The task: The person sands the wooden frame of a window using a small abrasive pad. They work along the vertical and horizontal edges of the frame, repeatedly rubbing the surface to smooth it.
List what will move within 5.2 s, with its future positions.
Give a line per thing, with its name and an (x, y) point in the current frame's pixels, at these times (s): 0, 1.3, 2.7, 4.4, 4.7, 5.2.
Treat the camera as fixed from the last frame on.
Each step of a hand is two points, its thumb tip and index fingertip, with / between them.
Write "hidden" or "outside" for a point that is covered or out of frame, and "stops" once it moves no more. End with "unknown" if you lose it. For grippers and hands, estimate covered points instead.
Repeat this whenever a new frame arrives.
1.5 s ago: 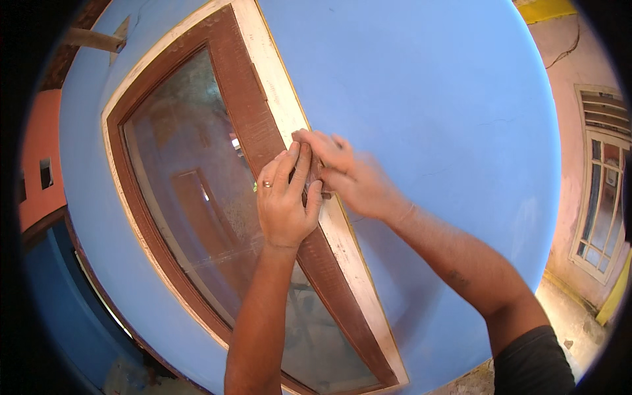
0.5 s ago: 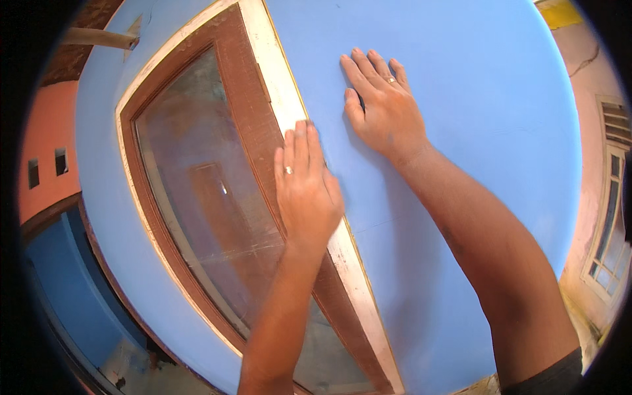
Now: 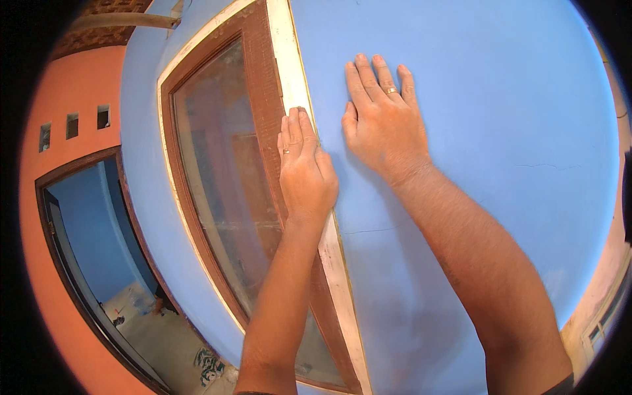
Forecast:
folded brown sandpaper pad: (301, 110) (318, 168) (319, 178) (306, 85) (323, 216) (315, 111)
left hand: (312, 157)/(302, 116) (325, 208)/(319, 175) (330, 216)/(322, 182) (327, 127)/(311, 92) (336, 247)/(326, 216) (331, 145)/(315, 117)
right hand: (353, 103)/(356, 68) (354, 104)/(350, 70) (353, 107)/(345, 76) (350, 115)/(340, 82) (357, 198)/(341, 165) (372, 233)/(360, 201)

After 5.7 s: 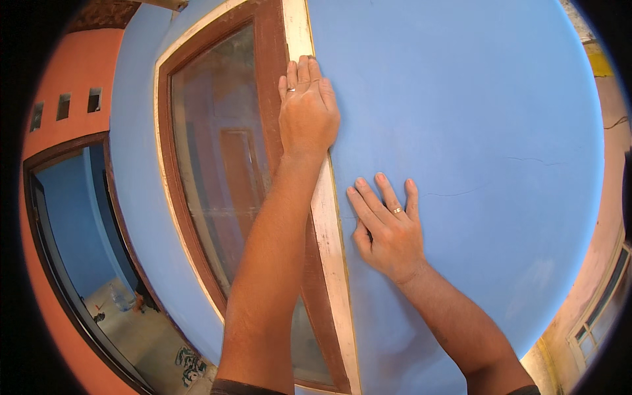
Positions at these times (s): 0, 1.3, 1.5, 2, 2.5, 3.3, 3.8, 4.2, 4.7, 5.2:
folded brown sandpaper pad: (311, 59) (303, 91) (320, 162) (302, 130) (314, 130) (324, 106) (326, 165) (341, 210) (333, 161) (335, 171)
left hand: (326, 90)/(312, 67) (319, 125)/(304, 98) (334, 186)/(320, 158) (322, 149)/(305, 126) (328, 151)/(315, 128) (343, 142)/(329, 115) (346, 192)/(329, 166) (354, 229)/(340, 202) (346, 191)/(333, 163) (355, 210)/(340, 183)
right hand: (370, 219)/(356, 191) (376, 220)/(362, 195) (375, 219)/(359, 194) (377, 221)/(365, 196) (379, 222)/(367, 197) (382, 223)/(369, 199) (384, 226)/(371, 201) (384, 226)/(372, 201) (389, 229)/(377, 203) (392, 228)/(378, 204)

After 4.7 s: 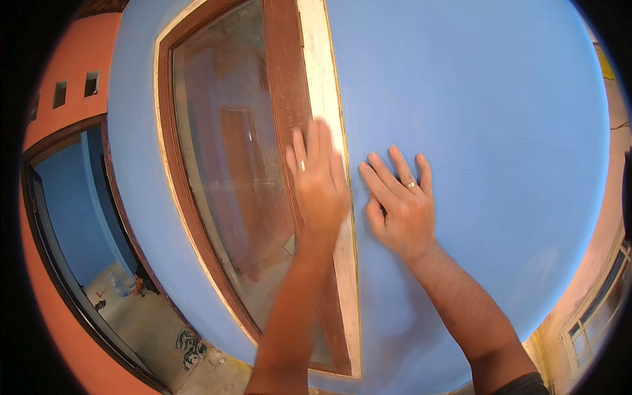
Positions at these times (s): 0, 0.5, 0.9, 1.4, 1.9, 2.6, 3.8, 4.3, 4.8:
folded brown sandpaper pad: (320, 122) (322, 133) (325, 165) (327, 250) (328, 246) hidden (322, 106) (338, 193) (320, 150)
left hand: (334, 153)/(321, 124) (343, 173)/(327, 145) (341, 196)/(327, 170) (348, 264)/(333, 241) (346, 266)/(334, 243) (349, 278)/(336, 255) (335, 158)/(325, 120) (346, 223)/(338, 194) (343, 204)/(334, 174)

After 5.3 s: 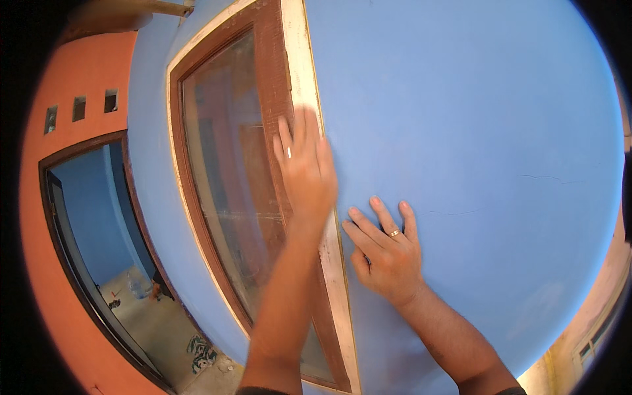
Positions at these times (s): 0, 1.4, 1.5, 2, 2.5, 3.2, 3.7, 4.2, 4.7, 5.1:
left hand: (320, 145)/(308, 117) (350, 270)/(345, 243) (355, 318)/(350, 297) (352, 286)/(345, 261) (354, 330)/(352, 314) outside outside outside outside outside
right hand: (363, 246)/(351, 228) (379, 235)/(376, 204) (378, 234)/(374, 204) (380, 229)/(367, 203) (384, 232)/(374, 203) (317, 237)/(320, 199) (338, 292)/(345, 263) (338, 348)/(352, 331) (346, 381)/(359, 369) (342, 382)/(354, 371)

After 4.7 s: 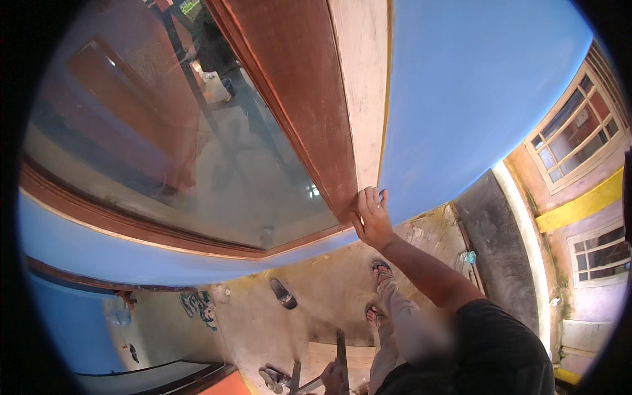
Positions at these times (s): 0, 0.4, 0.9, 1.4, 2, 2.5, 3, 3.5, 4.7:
folded brown sandpaper pad: hidden hidden hidden (341, 302) (353, 229) (369, 178) (352, 179) stops
left hand: (336, 362)/(341, 364) (344, 364)/(345, 366) (342, 360)/(341, 357) (346, 299)/(342, 309) (346, 228)/(353, 208) (303, 147)/(326, 141) (317, 77)/(355, 81) (309, 85)/(340, 85) (315, 93)/(342, 91)
right hand: (353, 215)/(359, 190) (352, 220)/(359, 195) (350, 217)/(353, 191) (344, 215)/(345, 185) (356, 231)/(341, 241) (370, 180)/(376, 177) (356, 183)/(364, 182) (363, 180)/(369, 183) (359, 173)/(363, 181)

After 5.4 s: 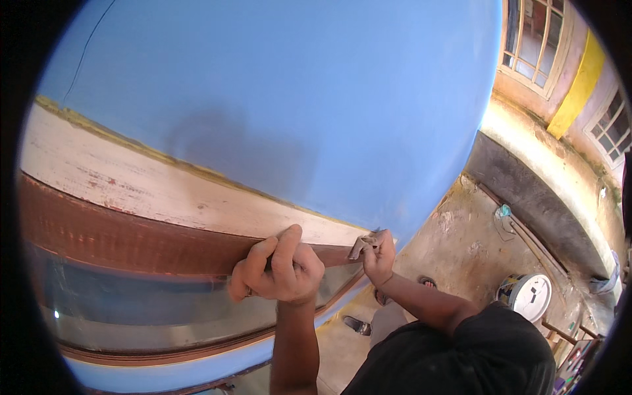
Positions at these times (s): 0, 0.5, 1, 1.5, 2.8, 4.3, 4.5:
folded brown sandpaper pad: (362, 245) (348, 231) (365, 241) (350, 238) (358, 236) (355, 236) (368, 238)
left hand: (278, 240)/(297, 230) (280, 241)/(295, 232) (278, 238)/(294, 228) (278, 235)/(296, 224) (286, 229)/(303, 221) stops
right hand: (362, 236)/(366, 244) (350, 227)/(358, 236) (366, 236)/(367, 242) (360, 235)/(360, 240) (360, 234)/(366, 241) (359, 233)/(365, 236) (366, 234)/(370, 238)

